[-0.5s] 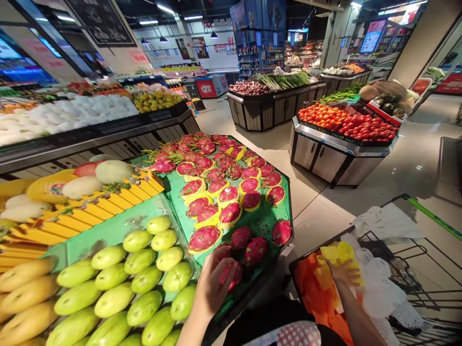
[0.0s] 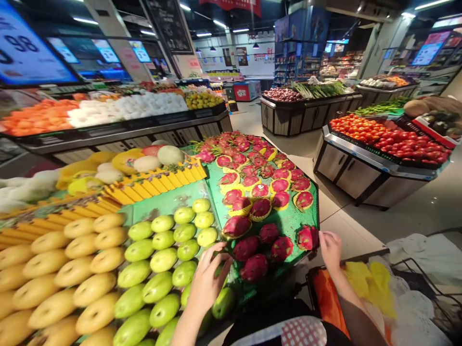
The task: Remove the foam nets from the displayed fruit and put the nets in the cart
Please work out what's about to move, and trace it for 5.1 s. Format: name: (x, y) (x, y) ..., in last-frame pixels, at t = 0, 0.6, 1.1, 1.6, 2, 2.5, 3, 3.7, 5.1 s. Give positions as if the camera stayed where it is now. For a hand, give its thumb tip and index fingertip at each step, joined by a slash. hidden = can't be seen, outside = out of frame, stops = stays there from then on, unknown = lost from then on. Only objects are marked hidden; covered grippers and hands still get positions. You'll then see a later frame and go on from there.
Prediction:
red dragon fruit: (236, 227) (233, 227) (242, 226) (246, 214) (241, 218) (244, 218) (288, 223) stops
yellow foam net: (238, 236) (238, 236) (238, 236) (238, 236) (233, 227) (130, 242) (25, 314) (42, 301) (406, 283)
left hand: (228, 261)/(230, 261) (179, 282)/(184, 282) (220, 247)/(217, 234) (224, 243)/(232, 235) (223, 232)/(229, 227) (136, 260)/(135, 264) (67, 318)/(51, 331) (83, 307)/(65, 314) (261, 260)/(267, 258)
right hand: (319, 234)/(316, 240) (239, 233)/(228, 217) (237, 237)/(244, 215) (237, 224)/(249, 205) (239, 211)/(242, 211) (244, 228)/(241, 208) (297, 226)/(280, 219) (290, 234)/(283, 216) (392, 291)/(403, 284)

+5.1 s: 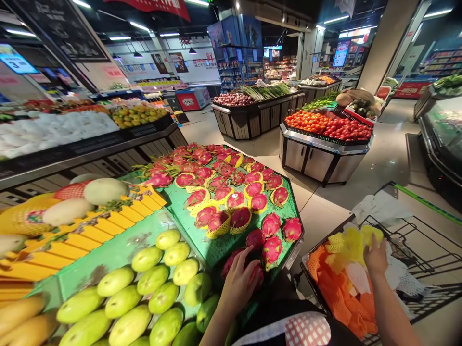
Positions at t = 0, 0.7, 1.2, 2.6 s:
yellow foam net: (370, 235) (357, 236) hidden hidden
left hand: (254, 269)/(260, 264) (233, 278)/(238, 270) outside/(185, 339) outside
right hand: (364, 245)/(369, 237) (313, 214)/(312, 214) (237, 220)/(227, 213) (225, 231)/(214, 223)

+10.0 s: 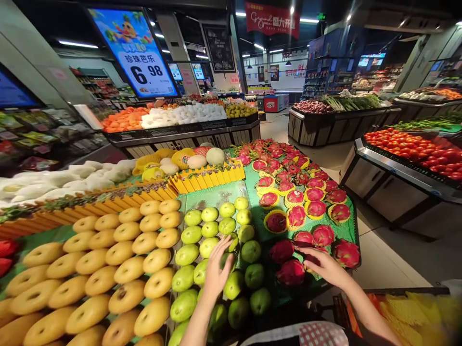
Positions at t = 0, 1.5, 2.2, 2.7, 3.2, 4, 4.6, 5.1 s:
red dragon fruit: (276, 222) (278, 218) (282, 239) (280, 237) (274, 226) (276, 233) stops
yellow foam net: (269, 229) (283, 225) (296, 239) (327, 240) (325, 242) (333, 258) (390, 287) (438, 311)
left hand: (238, 256)/(240, 243) (284, 226)/(272, 213) (286, 238)/(289, 232) (275, 225)/(284, 229) (276, 236)/(270, 217) (280, 238)/(275, 222) stops
right hand: (305, 264)/(298, 252) (302, 261)/(298, 263) (301, 246)/(296, 238) (333, 242)/(336, 244) (330, 244)/(333, 245) (338, 263)/(339, 264) unknown

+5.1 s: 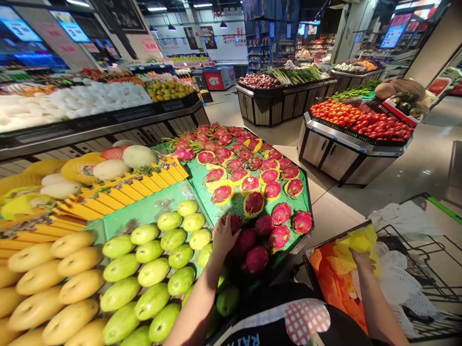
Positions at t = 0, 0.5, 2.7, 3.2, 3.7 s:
red dragon fruit: (253, 203) (253, 203) (242, 198) (254, 205) (254, 206)
yellow foam net: (249, 213) (249, 213) (296, 225) (304, 223) (303, 222)
left hand: (237, 228)/(231, 213) (239, 224)/(231, 207) (239, 195)/(248, 196) (254, 217)/(255, 198) (255, 220)/(253, 197)
right hand: (350, 237)/(362, 244) (319, 210)/(337, 207) (302, 214)/(304, 210) (312, 211)/(314, 210) (312, 211)/(313, 209)

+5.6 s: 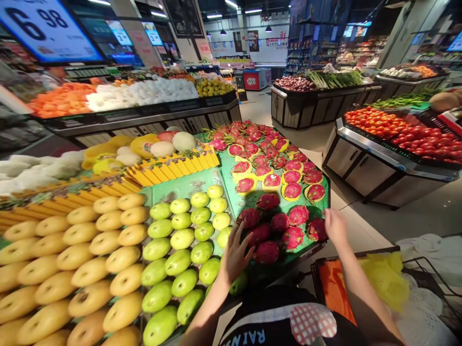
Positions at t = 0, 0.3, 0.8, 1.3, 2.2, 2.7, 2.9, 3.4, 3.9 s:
red dragon fruit: (292, 190) (292, 190) (295, 189) (267, 248) (257, 258) (261, 262) (264, 254) (285, 193) (285, 192)
yellow foam net: (291, 199) (291, 199) (291, 199) (291, 199) (250, 216) (247, 234) (236, 232) (222, 235) (220, 234)
left hand: (251, 245)/(253, 234) (233, 254)/(236, 241) (219, 258)/(222, 247) (272, 275)/(261, 236) (265, 280)/(254, 245) (269, 290)/(258, 247) (268, 279)/(249, 240) (255, 264)/(238, 237) (253, 261)/(236, 238)

